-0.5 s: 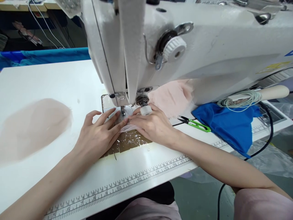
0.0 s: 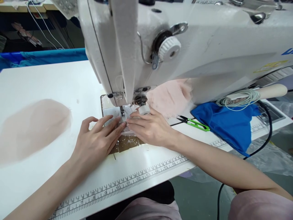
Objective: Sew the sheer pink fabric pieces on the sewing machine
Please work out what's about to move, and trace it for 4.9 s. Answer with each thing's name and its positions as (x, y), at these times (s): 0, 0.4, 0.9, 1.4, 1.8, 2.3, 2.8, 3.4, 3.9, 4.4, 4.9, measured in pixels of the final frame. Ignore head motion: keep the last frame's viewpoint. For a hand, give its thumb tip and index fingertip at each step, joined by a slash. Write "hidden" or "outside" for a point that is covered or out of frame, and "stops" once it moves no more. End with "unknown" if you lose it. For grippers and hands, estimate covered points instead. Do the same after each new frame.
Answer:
sheer pink fabric piece: (125, 122) (124, 122) (124, 120) (124, 118) (124, 119) (125, 128) (126, 127) (124, 123) (123, 121) (123, 120) (120, 118)
left hand: (118, 131)/(127, 123) (118, 131)/(126, 124) (118, 127)/(126, 121) (117, 125)/(126, 119) (118, 126)/(125, 119) (101, 121)/(106, 110) (113, 126)/(116, 114) (123, 129)/(125, 121) (128, 133)/(127, 118) (128, 133)/(127, 118) (117, 136)/(122, 130)
right hand: (132, 125)/(130, 127) (133, 125)/(129, 126) (133, 123)/(128, 123) (132, 120)/(129, 121) (129, 123)/(128, 120) (135, 118)/(133, 117) (139, 122)/(130, 123) (135, 123)/(129, 124) (135, 122)/(129, 118) (135, 122)/(128, 118) (134, 126)/(125, 125)

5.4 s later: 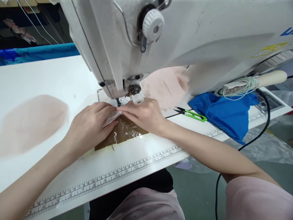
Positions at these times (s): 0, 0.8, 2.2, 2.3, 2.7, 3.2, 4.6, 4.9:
left hand: (117, 119)/(117, 111) (117, 111)/(118, 113) (116, 122)/(121, 111) (116, 123)/(121, 111) (116, 124)/(122, 112) (117, 122)/(121, 111) (114, 125)/(123, 116) (115, 124)/(123, 114)
right hand: (123, 108)/(121, 111) (120, 113)/(120, 113) (125, 119)/(123, 122) (125, 119)/(123, 122) (126, 119)/(123, 122) (125, 119)/(122, 122) (127, 117)/(124, 120) (127, 115)/(124, 118)

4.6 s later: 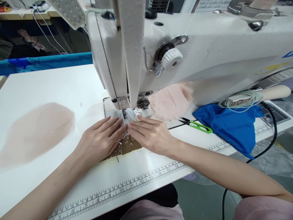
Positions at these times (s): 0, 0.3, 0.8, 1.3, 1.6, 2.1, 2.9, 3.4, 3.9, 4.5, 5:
sheer pink fabric piece: (123, 122) (122, 122) (120, 120) (120, 119) (118, 118) (116, 117) (114, 114) (109, 113) (93, 145) outside (19, 142)
left hand: (120, 135)/(129, 126) (121, 134)/(129, 124) (121, 138)/(128, 130) (121, 138)/(127, 130) (120, 136)/(127, 128) (122, 137)/(126, 129) (122, 133)/(125, 122) (118, 128)/(119, 116) (96, 130)/(96, 138) outside (15, 111)/(27, 112)
right hand: (134, 128)/(130, 130) (134, 126)/(130, 128) (134, 125)/(128, 126) (135, 127)/(130, 128) (136, 125)/(130, 126) (137, 123)/(129, 125) (137, 120)/(128, 120) (140, 118)/(131, 117) (119, 148)/(111, 123) (18, 175)/(25, 181) (55, 118)/(49, 114)

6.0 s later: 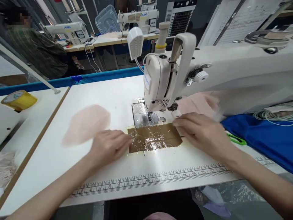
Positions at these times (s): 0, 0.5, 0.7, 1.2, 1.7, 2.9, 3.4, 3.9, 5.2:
sheer pink fabric piece: hidden (192, 108) (194, 108) (197, 114) (179, 153) (151, 150) (151, 150) (151, 150) (154, 152)
left hand: (130, 138)/(130, 139) (176, 143)/(176, 143) (176, 142)/(177, 141) (180, 150)/(179, 136) (162, 127)/(168, 129) (156, 136)/(151, 141) (149, 130)/(152, 133) (147, 131)/(150, 134) (152, 134)/(152, 136)
right hand: (179, 125)/(173, 124) (205, 109)/(198, 109) (217, 107)/(206, 103) (201, 119)/(194, 121) (198, 131)/(197, 134) (156, 137)/(157, 137) (155, 129)/(155, 130) (155, 131)/(154, 129) (161, 133)/(160, 139)

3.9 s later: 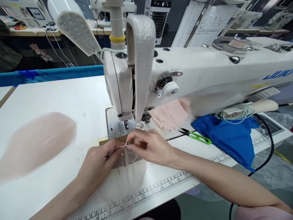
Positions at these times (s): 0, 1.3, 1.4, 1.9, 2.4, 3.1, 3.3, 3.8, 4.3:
sheer pink fabric piece: (125, 171) (126, 175) (126, 176) (132, 158) (132, 155) (134, 151) (134, 151) (134, 150) (133, 142)
left hand: (119, 147)/(124, 149) (124, 151)/(126, 153) (125, 153)/(126, 155) (123, 148)/(125, 138) (123, 146)/(132, 140) (125, 143)/(133, 133) (126, 143)/(133, 133) (127, 142)/(131, 132) (126, 144)/(130, 134)
right hand: (129, 145)/(128, 144) (134, 152)/(134, 157) (134, 155)/(136, 160) (131, 137)/(129, 141) (135, 135)/(131, 132) (137, 133)/(134, 130) (136, 133)/(134, 130) (135, 132)/(133, 128) (138, 131)/(136, 130)

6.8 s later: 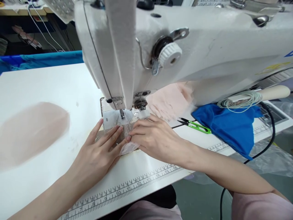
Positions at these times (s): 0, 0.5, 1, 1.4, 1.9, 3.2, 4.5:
sheer pink fabric piece: (126, 134) (124, 125) (124, 124) (125, 132) (123, 127) (118, 119) (118, 133)
left hand: (120, 147)/(128, 138) (118, 135)/(127, 126) (117, 132)/(126, 124) (118, 143)/(127, 133) (117, 136)/(126, 127) (116, 131)/(126, 123) (115, 133)/(116, 130)
right hand: (133, 137)/(134, 141) (133, 126)/(133, 131) (133, 123)/(130, 127) (133, 129)/(133, 133) (133, 124)/(131, 129) (133, 120)/(129, 123) (130, 128)/(126, 131)

